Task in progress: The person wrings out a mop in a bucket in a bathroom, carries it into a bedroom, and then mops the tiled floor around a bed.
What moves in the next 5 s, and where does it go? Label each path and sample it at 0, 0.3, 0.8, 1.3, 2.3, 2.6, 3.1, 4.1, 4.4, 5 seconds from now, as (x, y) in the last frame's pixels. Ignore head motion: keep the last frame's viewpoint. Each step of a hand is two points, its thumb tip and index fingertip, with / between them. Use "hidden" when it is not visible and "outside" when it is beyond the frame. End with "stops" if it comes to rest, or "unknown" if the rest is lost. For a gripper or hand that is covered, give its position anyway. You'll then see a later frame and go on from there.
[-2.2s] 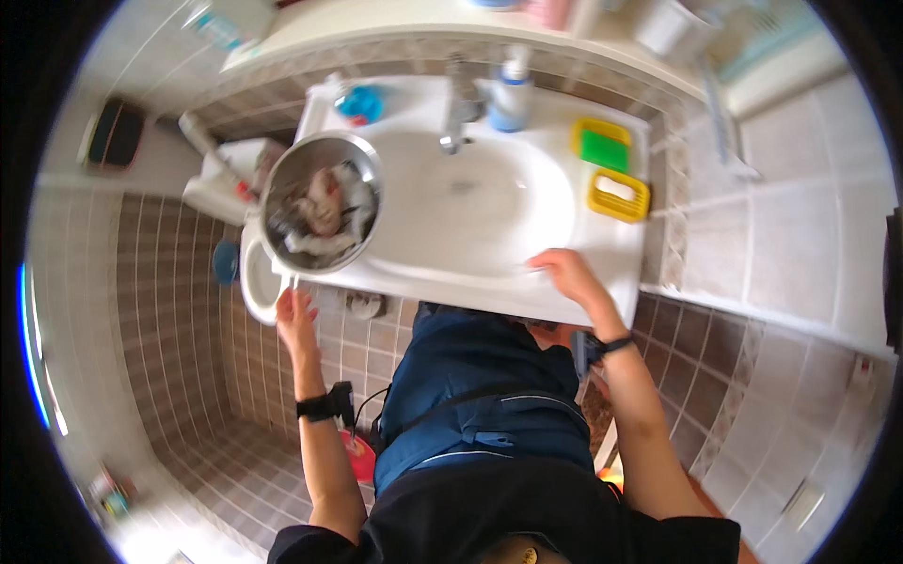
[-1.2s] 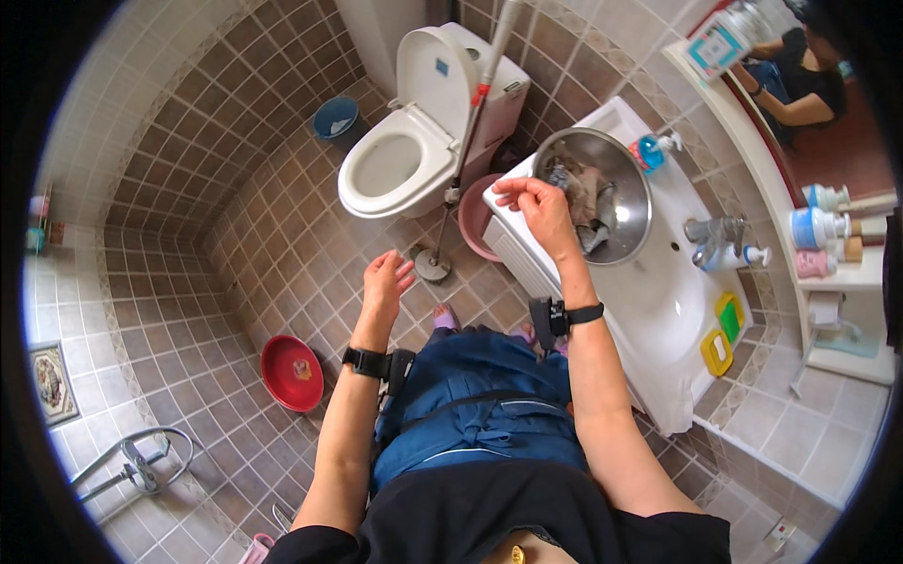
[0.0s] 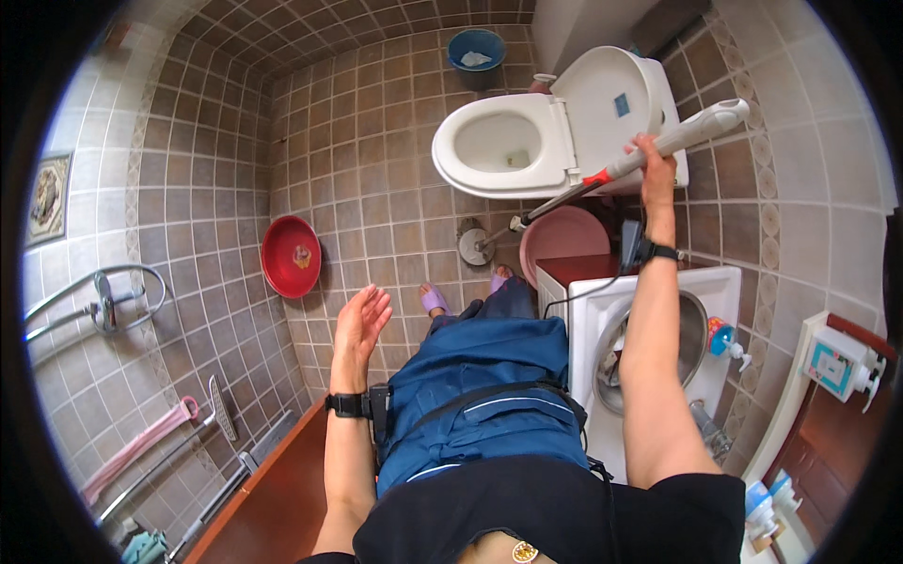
spin mop with white handle and red collar: (593, 180) (475, 205) (186, 268) (205, 256) (181, 271) (182, 260) (227, 245) (204, 258) (192, 264) (196, 258)
left hand: (366, 289)/(375, 287) (359, 277)/(369, 276) (262, 252)/(292, 243) (217, 246)/(217, 235) (196, 251)/(201, 251) (194, 246)/(197, 241) (243, 237)/(245, 234) (220, 248)/(223, 247) (213, 250)/(215, 256) (215, 248)/(218, 245)
right hand: (641, 138)/(639, 136) (463, 163)/(475, 175) (136, 225)/(150, 235) (156, 279)/(149, 261) (113, 278)/(119, 279) (124, 262)/(131, 262) (171, 246)/(163, 238) (148, 292)/(149, 281) (130, 286)/(124, 286) (132, 267)/(130, 286)

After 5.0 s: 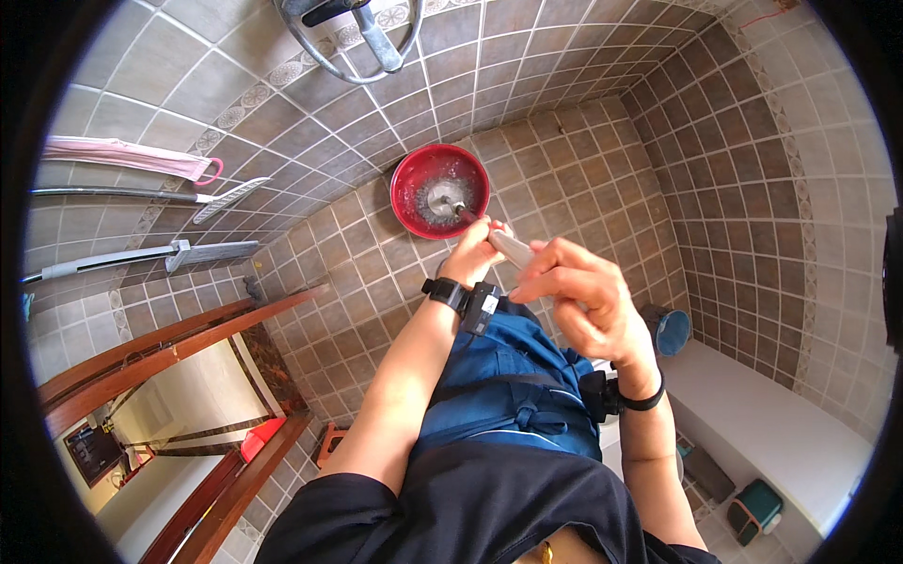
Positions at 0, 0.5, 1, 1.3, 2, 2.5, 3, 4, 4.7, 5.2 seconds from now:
spin mop with white handle and red collar: (492, 233) (487, 234) (510, 221) (510, 203) (502, 224) (471, 251) (472, 260) (504, 232) (506, 231) (516, 206)
left hand: (489, 220)/(493, 222) (481, 221)/(481, 227) (506, 200)/(495, 207) (505, 190)/(507, 189) (500, 227)/(507, 219) (474, 228)/(467, 237) (471, 235)/(471, 244) (497, 214)/(502, 221) (497, 214)/(499, 214) (521, 211)/(508, 199)
right hand: (567, 303)/(527, 296) (542, 331)/(512, 319) (640, 289)/(630, 250) (626, 174)/(603, 159) (631, 235)/(590, 224) (591, 194)/(578, 190) (593, 222)/(578, 223) (613, 213)/(588, 211) (639, 275)/(602, 300) (679, 171)/(640, 214)

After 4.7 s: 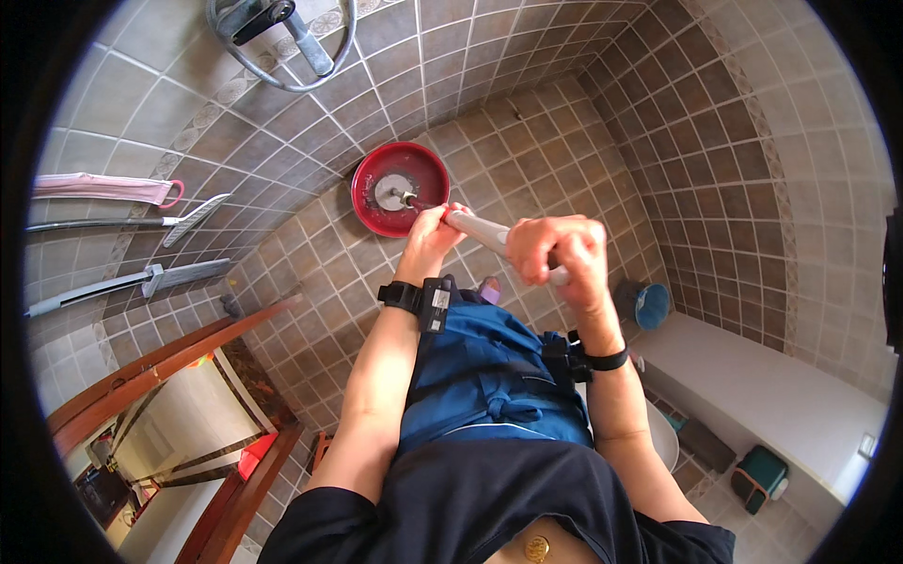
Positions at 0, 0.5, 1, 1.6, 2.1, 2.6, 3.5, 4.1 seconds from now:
spin mop with white handle and red collar: (449, 216) (452, 190) (425, 184) (399, 186) (403, 179) (423, 191) (423, 206) (415, 221)
left hand: (449, 203)/(450, 203) (467, 196)/(455, 186) (462, 186)/(453, 181) (443, 181)/(430, 180) (446, 175)/(434, 174) (453, 197)/(445, 194) (451, 210)/(445, 206) (443, 227)/(426, 221)
right hand: (569, 239)/(540, 272) (605, 125)/(569, 177) (466, 157)/(467, 156) (440, 179)/(424, 174) (424, 158)/(411, 175) (436, 202)/(429, 194) (477, 192)/(467, 201) (439, 199)/(438, 193)

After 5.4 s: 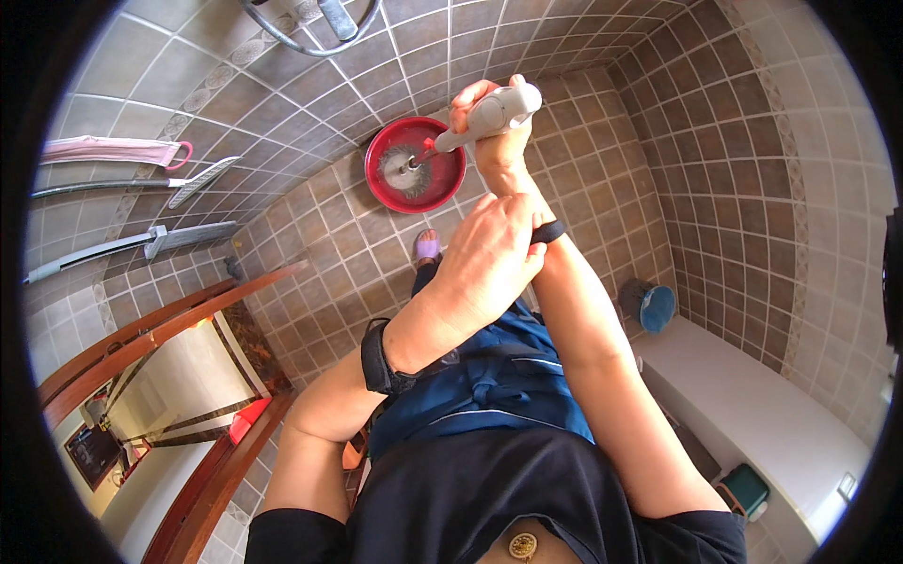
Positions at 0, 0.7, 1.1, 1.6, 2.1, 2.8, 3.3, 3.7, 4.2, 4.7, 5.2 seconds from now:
spin mop with white handle and red collar: (432, 147) (469, 145) (471, 144) (460, 144) (454, 145) (457, 170) (449, 186) (437, 173) (451, 193) (454, 199) (440, 186)
left hand: (538, 244)/(532, 227) (461, 191)/(463, 195) (536, 267)/(552, 238) (538, 270)/(561, 249) (522, 263)/(543, 255) (460, 159)/(479, 156) (454, 170)/(458, 171) (469, 193)/(470, 178) (459, 183)/(463, 188) (450, 189)/(465, 198) (447, 177)/(451, 184)
right hand: (528, 79)/(461, 104) (600, 98)/(552, 116) (616, 103)/(573, 115) (601, 96)/(556, 113) (595, 97)/(546, 115) (640, 143)/(568, 165) (721, 170)/(622, 213) (524, 150)/(509, 205) (536, 236)/(505, 216) (570, 308)/(525, 311) (487, 251)/(450, 247)

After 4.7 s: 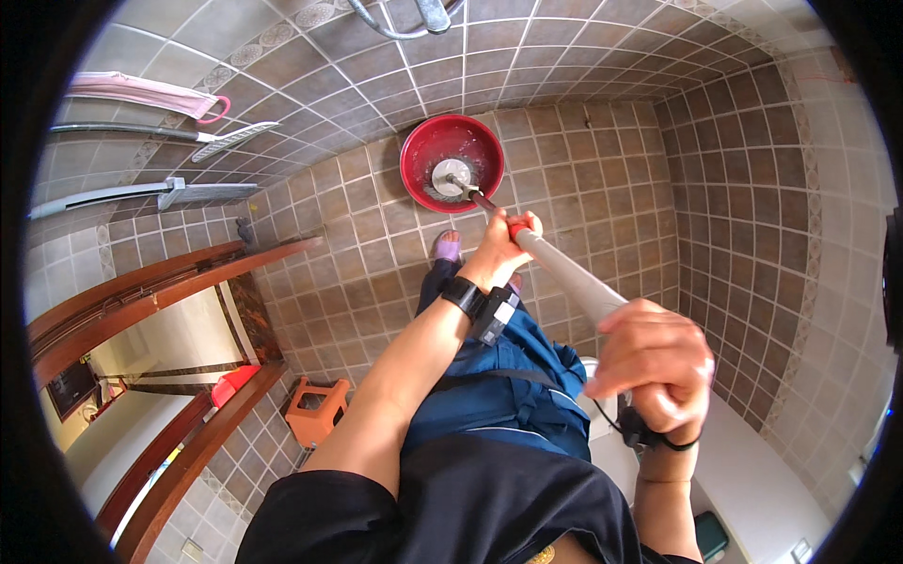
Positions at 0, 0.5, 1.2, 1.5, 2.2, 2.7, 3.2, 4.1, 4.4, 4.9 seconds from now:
spin mop with white handle and red collar: (518, 230) (501, 210) (580, 233) (602, 255) (602, 252) (580, 247) (493, 291) (199, 422) (172, 394) (164, 368)
left hand: (497, 205)/(513, 219) (497, 192)/(499, 201) (582, 194)/(572, 200) (602, 198)/(594, 208) (604, 199)/(589, 209) (584, 204)/(577, 211) (517, 223)/(515, 224) (227, 367)/(230, 370) (187, 360)/(187, 360) (178, 351)/(177, 351)
right hand: (636, 383)/(602, 381) (564, 307)/(533, 299) unknown

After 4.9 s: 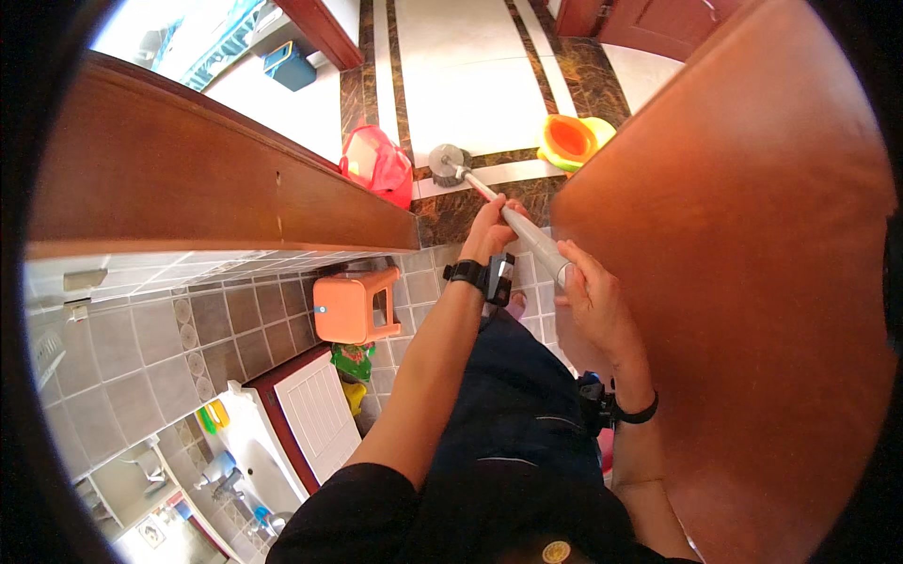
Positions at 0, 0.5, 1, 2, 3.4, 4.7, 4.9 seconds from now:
spin mop with white handle and red collar: (504, 210) (442, 97) (354, 48) (226, 51) (164, 92) (126, 127) (121, 131)
left hand: (502, 193)/(507, 201) (445, 100)/(449, 104) (371, 63)/(378, 63) (242, 77)/(244, 74) (169, 114)/(169, 111) (135, 143)/(135, 141) (133, 151)/(134, 149)
right hand: (570, 276)/(565, 252) (489, 109)/(483, 89) (390, 29)/(376, 30) (244, 41)/(248, 37) (171, 82)/(177, 79) (130, 121)/(134, 120) (124, 125)/(127, 125)

